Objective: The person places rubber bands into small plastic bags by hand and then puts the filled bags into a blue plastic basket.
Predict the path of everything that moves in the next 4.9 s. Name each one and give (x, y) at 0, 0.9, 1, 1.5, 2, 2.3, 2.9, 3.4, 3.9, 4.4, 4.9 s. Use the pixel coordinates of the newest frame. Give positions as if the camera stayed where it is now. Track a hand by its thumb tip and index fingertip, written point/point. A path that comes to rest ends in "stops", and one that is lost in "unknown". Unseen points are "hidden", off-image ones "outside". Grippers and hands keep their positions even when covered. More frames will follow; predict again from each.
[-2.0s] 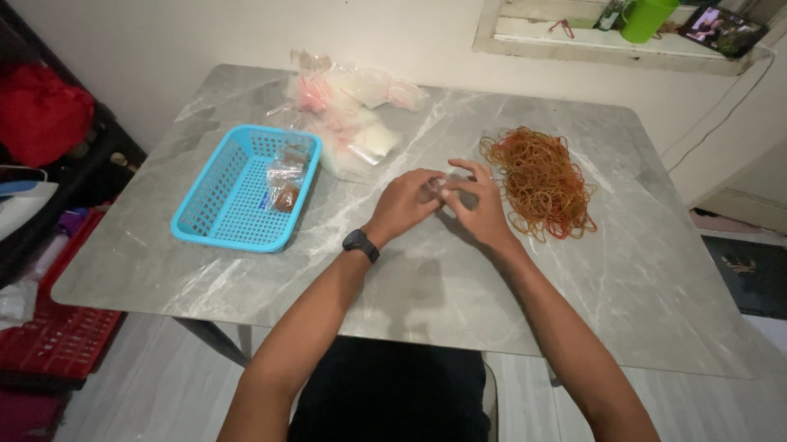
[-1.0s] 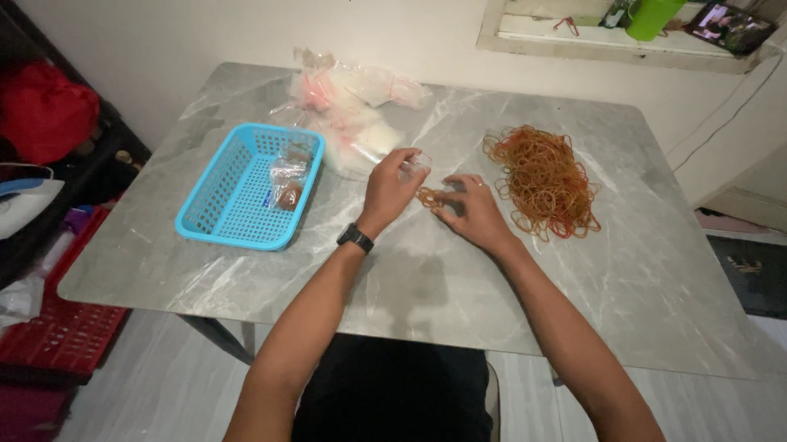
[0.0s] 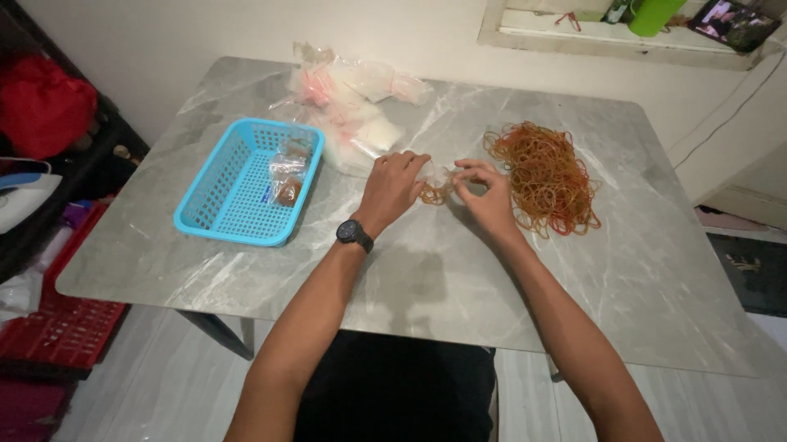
small clear plastic bag: (429, 172) (443, 181) (443, 182) (444, 184) (441, 180) (440, 180) (417, 165) stops
left hand: (421, 182)/(428, 156) (437, 195)/(448, 171) (436, 195)/(446, 174) (443, 196)/(452, 175) (441, 191)/(449, 169) (439, 190)/(448, 168) (428, 168)/(424, 156) stops
right hand: (452, 181)/(453, 179) (446, 187)/(441, 191) (443, 190)/(439, 196) (438, 187)/(442, 198) (441, 184)/(440, 182) (443, 183)/(441, 189) (440, 206)/(441, 193) (444, 203)/(443, 197) stops

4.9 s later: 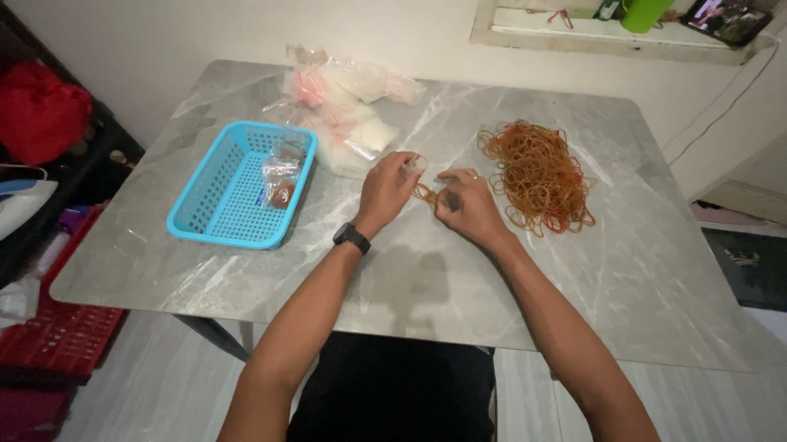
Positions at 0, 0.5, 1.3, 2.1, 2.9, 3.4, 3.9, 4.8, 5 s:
small clear plastic bag: (414, 165) (426, 174) (438, 182) (441, 186) (435, 185) (434, 182) (436, 179) (407, 162) (408, 161)
small bunch of orange rubber bands: (430, 196) (440, 181) (442, 180) hidden hidden hidden hidden hidden hidden
left hand: (422, 173)/(417, 156) (421, 184)/(425, 165) (437, 193)/(444, 172) (441, 199)/(448, 180) (435, 194)/(441, 175) (433, 197)/(439, 175) (441, 198)/(440, 167) (415, 169)/(410, 149) (414, 169)/(411, 149)
right hand: (439, 204)/(439, 202) (453, 180)/(454, 178) (442, 182)/(444, 179) (442, 192)/(435, 198) (429, 200)/(434, 191) (432, 198)/(438, 193) (444, 183)/(443, 187) (435, 202)/(435, 200) (436, 205)/(437, 205)

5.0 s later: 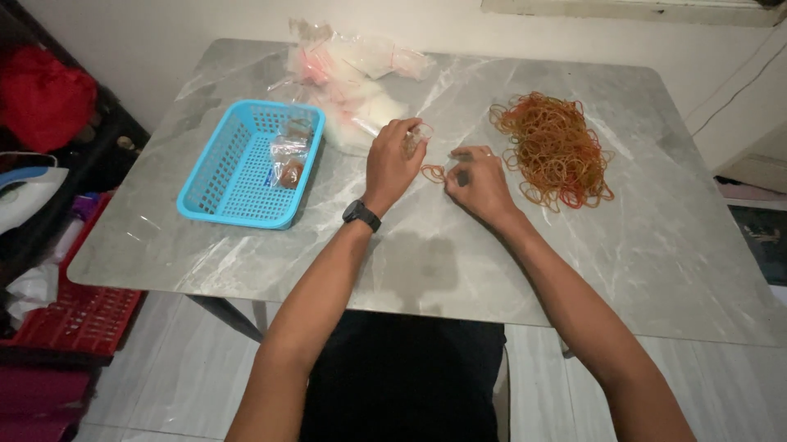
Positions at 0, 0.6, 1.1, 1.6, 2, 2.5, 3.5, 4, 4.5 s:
small clear plastic bag: (418, 135) (422, 140) (444, 152) (440, 154) (451, 160) (440, 150) (428, 147) (451, 158) (451, 159)
tan rubber band: (438, 176) (450, 159) (455, 148) (446, 154) hidden hidden hidden hidden hidden
reddish rubber band: (430, 172) (435, 163) (449, 162) hidden hidden hidden (451, 148) (454, 158) hidden
left hand: (425, 143)/(421, 122) (422, 152)/(425, 130) (443, 166)/(451, 142) (443, 167)/(446, 139) (453, 177)/(458, 157) (440, 161)/(442, 138) (437, 153)/(432, 134) (450, 169)/(456, 147) (447, 170)/(456, 153)
right hand: (448, 181)/(449, 181) (464, 158)/(465, 158) (464, 152)/(465, 152) (453, 155)/(445, 160) (445, 159)/(443, 179) (470, 144)/(456, 148) (468, 150)/(468, 151) (457, 161)/(457, 160) (449, 170)/(451, 176)

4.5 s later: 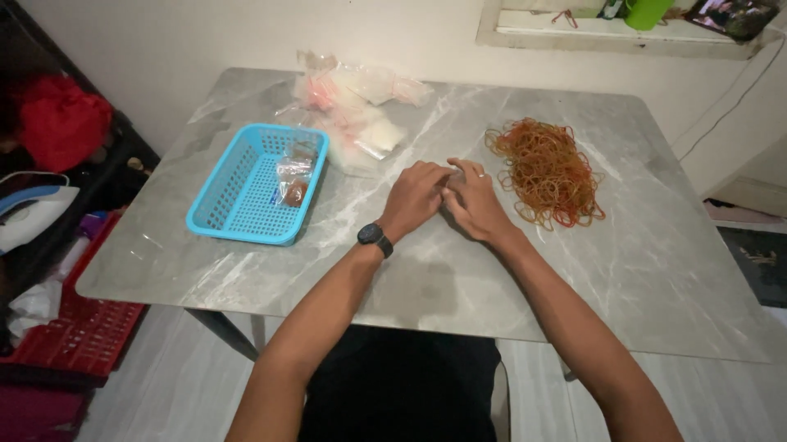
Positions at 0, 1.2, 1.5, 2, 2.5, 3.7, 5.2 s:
small clear plastic bag: (448, 179) (428, 171) (430, 173) (443, 172) (447, 180) (441, 178) (450, 180)
brown rubber band: hidden (445, 195) (449, 194) (451, 173) (449, 181) hidden hidden
left hand: (444, 190)/(452, 174) (430, 178)/(431, 161) (430, 180)/(432, 164) (440, 185)/(447, 167) (445, 193)/(452, 170) (442, 184)/(449, 163) (446, 190)/(438, 154)
right hand: (446, 189)/(448, 195) (452, 198)/(453, 198) (454, 195)/(459, 195) (456, 176)/(457, 175) (450, 187)/(445, 189) (439, 186)/(444, 173) (457, 175)/(466, 157)

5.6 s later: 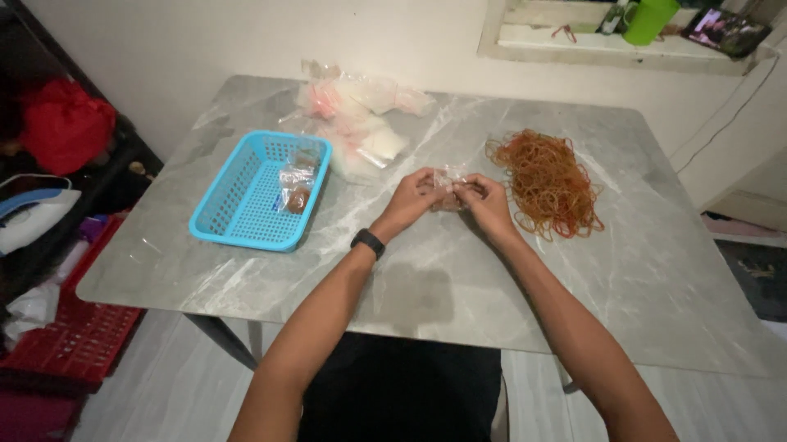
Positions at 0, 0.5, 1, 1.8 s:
small clear plastic bag: (448, 189) (451, 195) (443, 203) (440, 213)
left hand: (451, 191)/(446, 175) (453, 187)/(451, 182) (445, 186)/(446, 181) (448, 191)/(445, 195)

